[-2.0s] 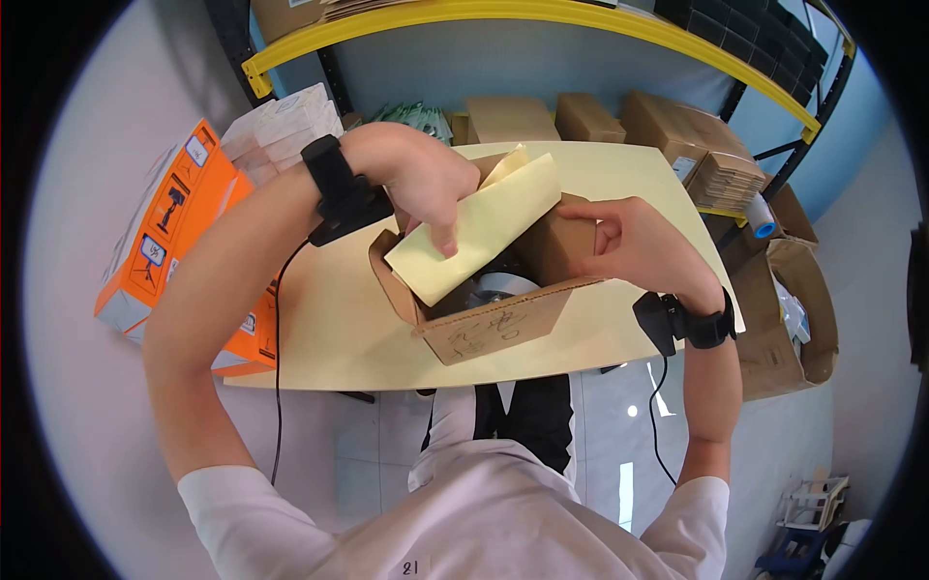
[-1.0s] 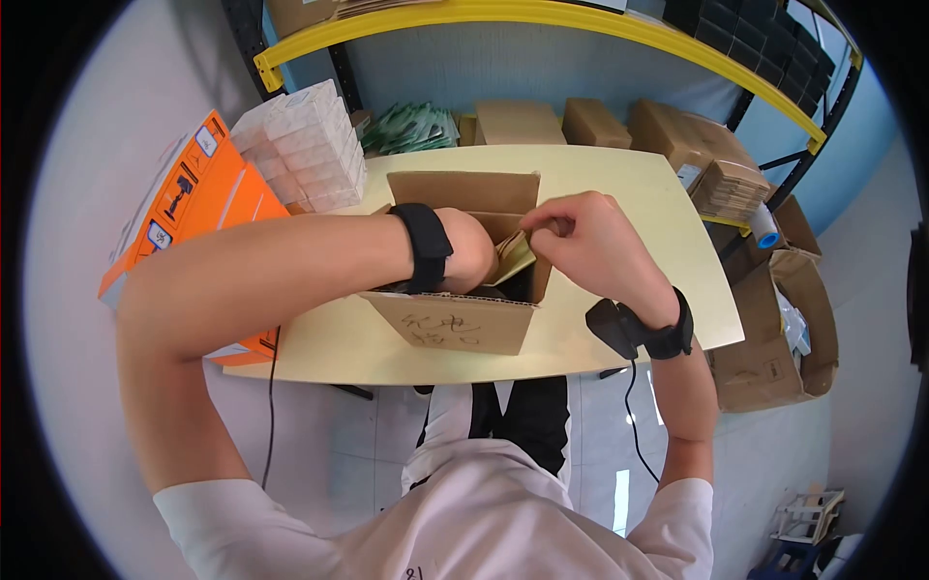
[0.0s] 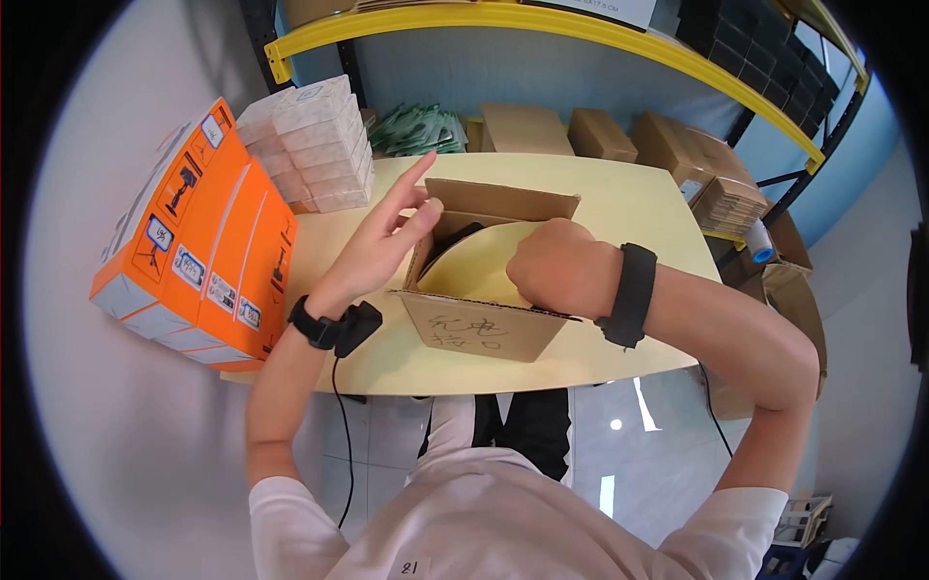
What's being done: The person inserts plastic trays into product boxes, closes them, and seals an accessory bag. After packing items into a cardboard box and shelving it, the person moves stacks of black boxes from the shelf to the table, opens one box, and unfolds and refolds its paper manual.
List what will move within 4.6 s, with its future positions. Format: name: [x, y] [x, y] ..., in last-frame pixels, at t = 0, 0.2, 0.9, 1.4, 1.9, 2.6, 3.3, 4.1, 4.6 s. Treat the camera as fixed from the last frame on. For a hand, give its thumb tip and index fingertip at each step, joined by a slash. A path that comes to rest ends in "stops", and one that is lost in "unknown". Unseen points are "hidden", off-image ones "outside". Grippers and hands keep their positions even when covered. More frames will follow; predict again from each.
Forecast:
brown cardboard box with handwriting and red-edged sticker: [483, 283] [485, 280] [491, 270] [498, 265] [499, 270] [515, 279] [522, 286] [520, 254] [530, 251]
folded yellow paper sheet: [476, 264] [491, 261] [504, 249] [504, 249] [504, 249] [504, 249] hidden hidden hidden
left hand: [432, 210]/[437, 170] [468, 244]/[461, 193] [453, 233]/[451, 200] [463, 248]/[450, 199] [464, 254]/[447, 205] [469, 288]/[479, 249] [513, 348]/[512, 290] [481, 285]/[486, 235] [468, 277]/[491, 212]
right hand: [542, 288]/[552, 289] [545, 300]/[549, 293] [574, 228]/[557, 189] [573, 212]/[582, 182] [575, 247]/[580, 207] [595, 238]/[568, 228] [564, 251]/[548, 227] [563, 214]/[570, 206] [584, 288]/[588, 211]

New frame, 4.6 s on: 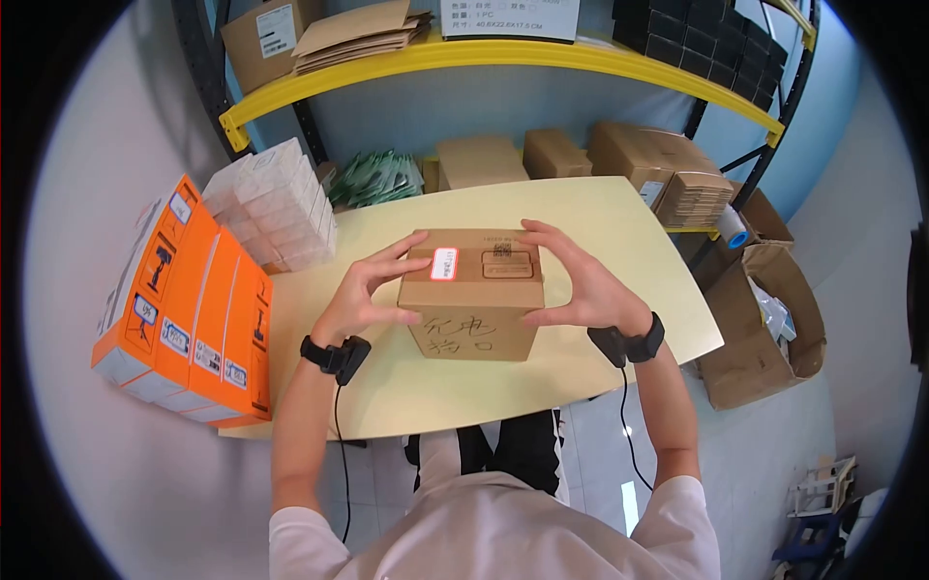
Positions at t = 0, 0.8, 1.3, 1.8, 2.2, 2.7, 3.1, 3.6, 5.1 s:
brown cardboard box with handwriting and red-edged sticker: [472, 290] [624, 138] [591, 114] [577, 110] [572, 105] [578, 132] [576, 131] [582, 135] [582, 135]
left hand: [417, 323]/[430, 259] [427, 332]/[419, 264] [435, 329]/[421, 266] [435, 327]/[423, 266] unknown
right hand: [527, 318]/[521, 243] [627, 142]/[646, 119] [586, 110]/[603, 95] [571, 104]/[586, 90] [566, 113]/[578, 97] [572, 129]/[592, 119] [562, 141]/[575, 118] [542, 136]/[550, 123] [539, 264]/[550, 237]

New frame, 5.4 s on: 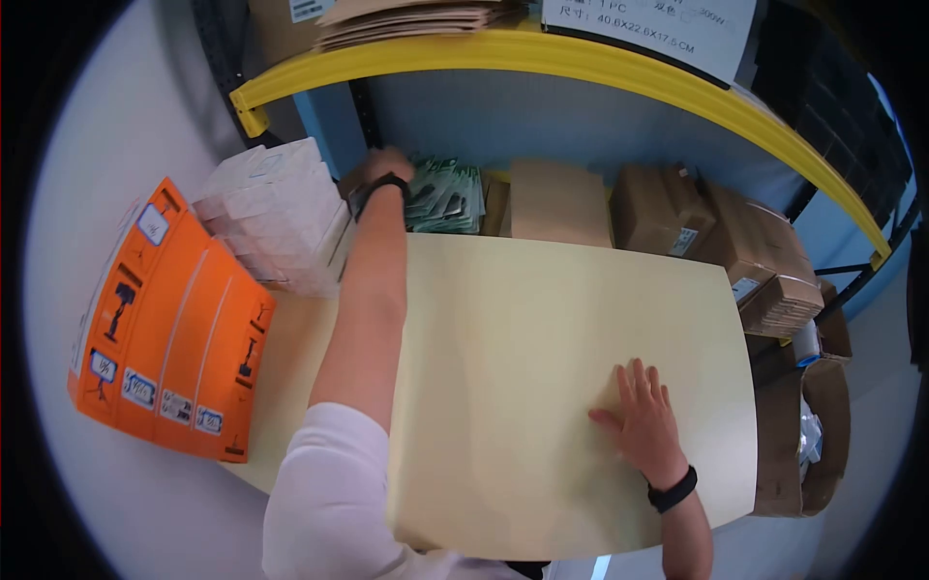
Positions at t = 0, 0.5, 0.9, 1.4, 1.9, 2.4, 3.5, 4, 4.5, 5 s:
long brown carton with white barcode labels: [357, 180] [371, 175] [360, 172] [366, 155] [464, 165] [461, 376] [398, 406] [382, 399] [382, 387] [387, 407]
left hand: [399, 160]/[392, 156] [363, 178]/[353, 174] [354, 183]/[336, 180] [369, 168]/[347, 162] [461, 159]/[448, 168] [396, 372]/[391, 308] [293, 355]/[319, 320] [278, 315]/[319, 293] [296, 317]/[341, 311] [281, 315]/[326, 307]
right hand: [595, 415]/[625, 368] [597, 417]/[623, 362] [594, 415]/[624, 361] [596, 413]/[627, 364] [600, 413]/[630, 372] [628, 371]/[608, 305] [550, 398]/[537, 361] [523, 435]/[526, 396] [470, 497]/[485, 480] [492, 458]/[466, 447]

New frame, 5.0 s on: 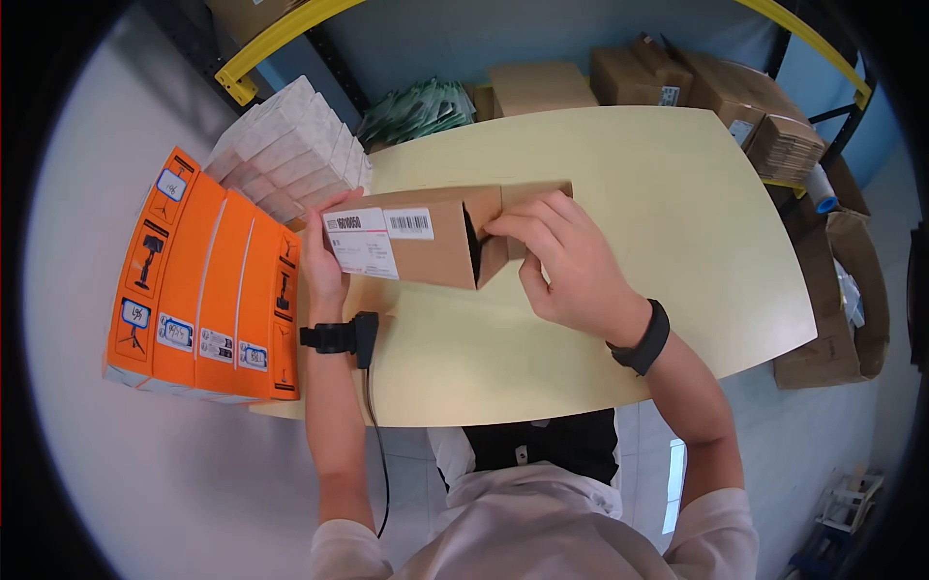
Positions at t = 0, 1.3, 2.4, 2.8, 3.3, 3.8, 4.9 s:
long brown carton with white barcode labels: [421, 236] [420, 263] [434, 265] [444, 247] [442, 229] [437, 244] [423, 240]
left hand: [306, 209]/[348, 192] [325, 208]/[365, 202] [347, 208]/[381, 216] [357, 214]/[384, 216] [330, 200]/[374, 199] [340, 204]/[379, 223] [309, 210]/[349, 209]
right hand: [534, 249]/[504, 227] [501, 308]/[466, 257] [509, 309]/[492, 279] [530, 278]/[516, 239] [526, 253]/[506, 247] [540, 306]/[525, 271] [522, 261]/[494, 241]

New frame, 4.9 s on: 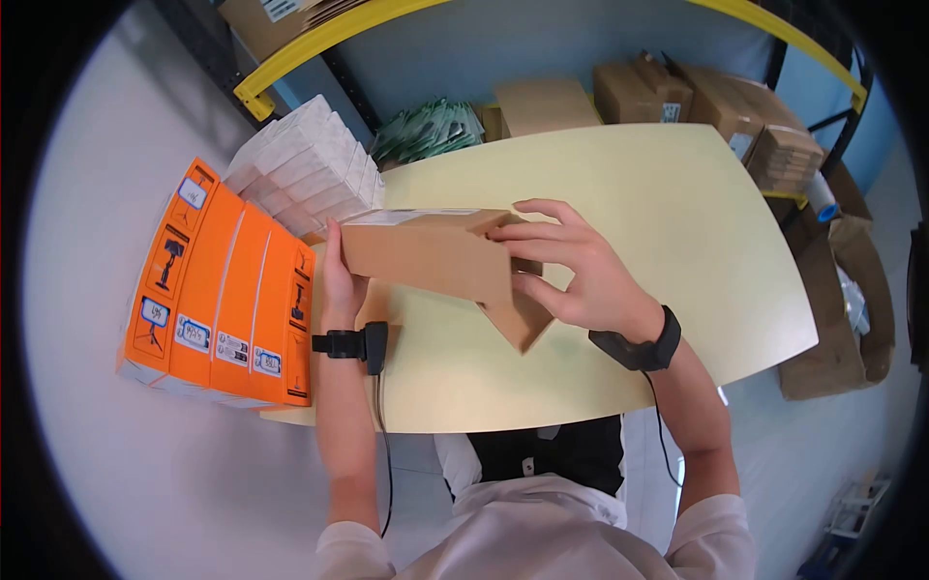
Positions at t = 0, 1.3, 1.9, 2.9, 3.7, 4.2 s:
long brown carton with white barcode labels: [436, 254] [436, 265] [460, 249] [439, 246] [436, 245] [460, 229]
left hand: [326, 224]/[365, 224] [348, 230]/[370, 201] [471, 297]/[435, 224] [483, 291]/[436, 224] [481, 290]/[440, 227] [477, 300]/[490, 251]
right hand: [526, 272]/[501, 254] [529, 260]/[519, 242] [541, 234]/[515, 190] [484, 292]/[470, 250] [484, 297]/[463, 262] [478, 302]/[508, 195]

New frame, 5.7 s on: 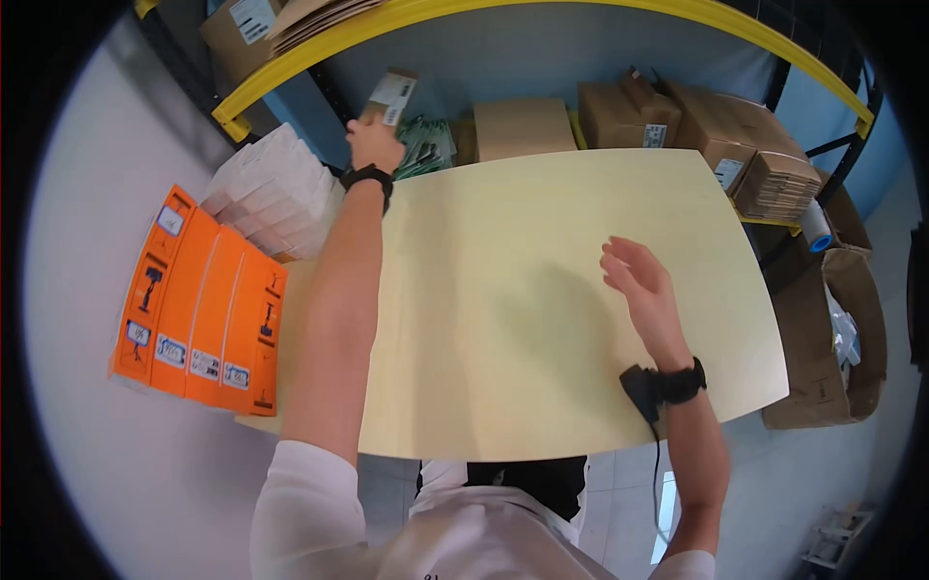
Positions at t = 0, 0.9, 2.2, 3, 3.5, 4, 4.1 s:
long brown carton with white barcode labels: [388, 101] [333, 143] [325, 168] hidden hidden hidden hidden
left hand: [390, 140]/[378, 121] [336, 156]/[324, 145] [430, 134]/[443, 133] [300, 298]/[315, 281] [269, 252]/[298, 241] [259, 251]/[282, 246] [257, 258]/[292, 249]
right hand: [605, 262]/[608, 241] [589, 297]/[590, 261] [544, 322]/[549, 301] [355, 406]/[355, 392] [356, 433]/[357, 414] [355, 425]/[355, 408] [358, 416]/[360, 402]

